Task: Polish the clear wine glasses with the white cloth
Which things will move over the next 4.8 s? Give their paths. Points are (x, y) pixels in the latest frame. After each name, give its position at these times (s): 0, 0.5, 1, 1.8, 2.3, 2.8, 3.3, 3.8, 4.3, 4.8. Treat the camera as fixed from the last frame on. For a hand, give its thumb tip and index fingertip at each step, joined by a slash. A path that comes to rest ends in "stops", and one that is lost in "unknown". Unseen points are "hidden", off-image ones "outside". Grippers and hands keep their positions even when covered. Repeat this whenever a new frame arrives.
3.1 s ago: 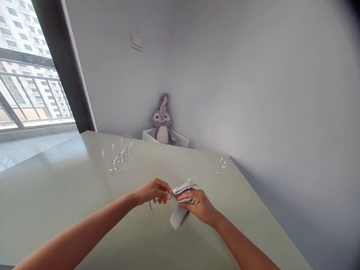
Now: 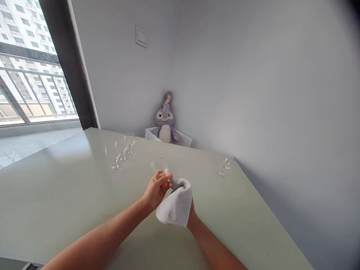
white cloth: (177, 204) (153, 217) (160, 225) (160, 225) (160, 225) (160, 232) (176, 195) (164, 193) (171, 196) (180, 203)
clear wine glass: (161, 171) (148, 166) (171, 178) (218, 163) (215, 163) stops
clear wine glass: (114, 157) (114, 157) (114, 157) (114, 157) (114, 157) (114, 158) (158, 166) (166, 176) (171, 179) (178, 183)
left hand: (169, 174)/(167, 172) (160, 168)/(149, 164) (172, 185)/(168, 173) (166, 183)/(164, 171) (123, 155)/(113, 151) (126, 156)/(106, 154) (160, 172)/(151, 159) (164, 179)/(166, 166) (170, 185)/(171, 176) (175, 191)/(176, 183)
right hand: (175, 187)/(170, 188) (164, 211)/(163, 199) (174, 183)/(170, 182) (212, 168)/(211, 170) (193, 177)/(193, 184) (160, 214)/(163, 206) (183, 174)/(184, 180) (168, 182)/(163, 180) (174, 183)/(171, 181) (182, 190)/(179, 186)

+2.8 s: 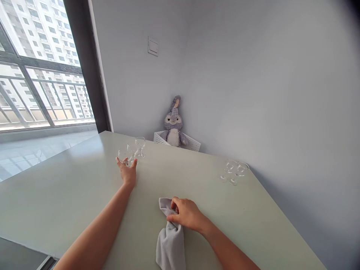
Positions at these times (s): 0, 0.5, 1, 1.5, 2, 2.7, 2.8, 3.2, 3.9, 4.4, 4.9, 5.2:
white cloth: (170, 238) (187, 201) (174, 198) (181, 202) (191, 210) (196, 201) (202, 192) (189, 185) (182, 184) (182, 198) (180, 188) (179, 193)
clear wine glass: (126, 160) (167, 169) (176, 180) (181, 184) (188, 188) (188, 194) (188, 191) (183, 191) (187, 176) (176, 184) (170, 175) (170, 173)
left hand: (137, 159)/(119, 156) (169, 176)/(161, 163) (173, 184)/(175, 171) (180, 190)/(180, 181) (185, 197)/(185, 188) (184, 197)/(183, 203) (182, 191)/(180, 199) (180, 196)/(174, 200) (178, 190)/(181, 173) (180, 184)/(178, 177) (174, 176)/(175, 176) (172, 175)/(173, 177)
right hand: (170, 220)/(172, 211) (193, 180)/(194, 186) (178, 187)/(173, 184) (184, 188)/(181, 186) (192, 196)/(189, 192) (201, 203)/(194, 202) (208, 196)/(198, 189) (186, 202)/(179, 189) (183, 183)/(178, 177) (180, 189)/(180, 191) (181, 200)/(172, 197) (184, 192)/(183, 184)

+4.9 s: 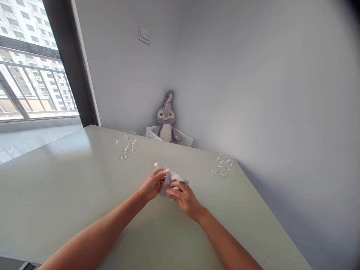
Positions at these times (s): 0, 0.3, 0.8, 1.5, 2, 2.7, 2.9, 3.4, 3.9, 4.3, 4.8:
white cloth: (172, 183) (171, 188) (174, 196) (159, 227) (159, 227) (159, 227) (159, 227) (161, 219) (190, 199) (166, 197) (171, 197)
clear wine glass: (161, 171) (162, 169) (165, 168) (188, 166) (210, 159) (212, 163) stops
clear wine glass: (122, 148) (122, 148) (122, 148) (122, 148) (122, 148) (122, 148) (122, 148) (127, 149) (163, 165) (167, 176) (176, 185)
left hand: (166, 172)/(167, 171) (164, 170)/(165, 172) (169, 175)/(162, 165) (176, 188)/(170, 170) (171, 187)/(171, 176) (152, 168)/(149, 166) (130, 157)/(120, 155) (136, 150)/(128, 147) (163, 172)/(159, 162) (166, 182)/(166, 169) (168, 185)/(176, 176)
right hand: (173, 195)/(164, 192) (176, 187)/(175, 179) (170, 193)/(168, 201) (182, 174)/(182, 175) (203, 165)/(202, 169) (209, 172)/(210, 170) (201, 179)/(201, 183) (170, 202)/(174, 207) (194, 182)/(196, 177) (173, 192)/(173, 173) (177, 187)/(173, 191)

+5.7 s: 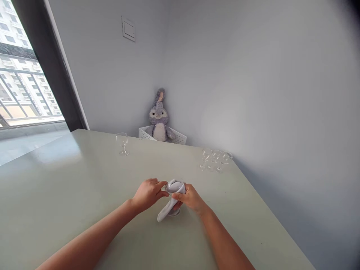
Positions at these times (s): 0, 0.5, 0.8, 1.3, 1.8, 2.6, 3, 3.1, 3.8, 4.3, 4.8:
white cloth: (172, 200) (187, 181) (171, 181) (178, 183) (171, 185) (175, 184) (166, 192) (168, 190) (159, 224) stops
clear wine glass: (172, 187) (170, 186) (163, 179) (174, 186) (174, 177) (160, 183) (153, 177) (153, 177) (150, 171) (175, 177) (216, 167)
left hand: (168, 192)/(165, 189) (165, 187)/(164, 197) (160, 188)/(158, 192) (167, 190)/(170, 179) (166, 192)/(170, 174) (161, 177)/(159, 174) (159, 176)/(161, 178) (159, 176)/(162, 177) (161, 179)/(153, 168) (172, 196)/(165, 171) (170, 197)/(172, 184)
right hand: (174, 194)/(170, 194) (190, 182)/(184, 178) (170, 196)/(165, 180) (186, 174)/(179, 176) (170, 185)/(167, 176) (175, 189)/(169, 184) (165, 200)/(159, 198) (170, 194)/(167, 190) (163, 198)/(161, 202) (176, 180)/(174, 180) (212, 172)/(211, 174)

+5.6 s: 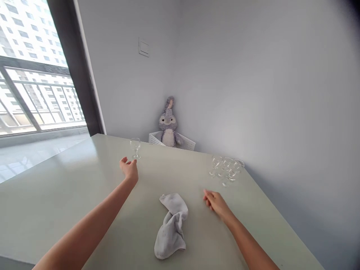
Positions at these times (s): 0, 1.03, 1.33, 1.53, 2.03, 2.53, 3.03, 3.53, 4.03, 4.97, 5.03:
white cloth: (172, 227) (181, 198) (188, 197) (173, 207) (177, 205) (180, 219) (181, 214) (180, 212) (189, 197) (193, 200) (193, 200)
clear wine glass: (136, 149) (157, 161) (172, 175) (176, 181) (183, 190) (177, 201) (181, 195) (184, 192) (178, 197) (191, 201) (192, 198)
left hand: (137, 159)/(128, 157) (159, 167)/(156, 160) (169, 180)/(169, 169) (172, 185)/(173, 173) (173, 188)/(181, 181) (174, 198)/(170, 208) (172, 196)/(166, 197) (170, 191)/(174, 187) (169, 201)/(165, 205) (178, 200)/(183, 191) (180, 199)/(187, 190)
right hand: (200, 193)/(201, 205) (191, 182)/(190, 183) (196, 186)/(193, 181) (181, 193)/(178, 183) (182, 192)/(181, 193) (182, 213)/(179, 209) (181, 209)/(179, 205) (183, 199)/(178, 194) (185, 201)/(173, 198) (191, 187)/(187, 192) (193, 185)/(190, 190)

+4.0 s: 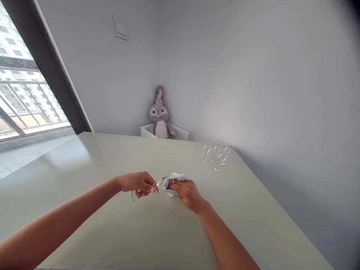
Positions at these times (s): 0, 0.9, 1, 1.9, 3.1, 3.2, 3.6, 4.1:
white cloth: (173, 184) (176, 187) (176, 187) (171, 190) (166, 187) (166, 190) (168, 208) (168, 208)
clear wine glass: (163, 186) (178, 188) (179, 186) (173, 168) (162, 166) (162, 165) (161, 168) (197, 163)
left hand: (156, 191)/(154, 195) (168, 189)/(173, 180) (170, 188)/(177, 178) (174, 172)/(176, 163) (167, 171)/(161, 159) (168, 172)/(160, 159) (169, 175)/(160, 161) (176, 193)/(178, 176)
right hand: (175, 190)/(162, 188) (180, 175)/(177, 180) (182, 173)/(180, 178) (179, 178)/(172, 180) (178, 176)/(174, 175) unknown

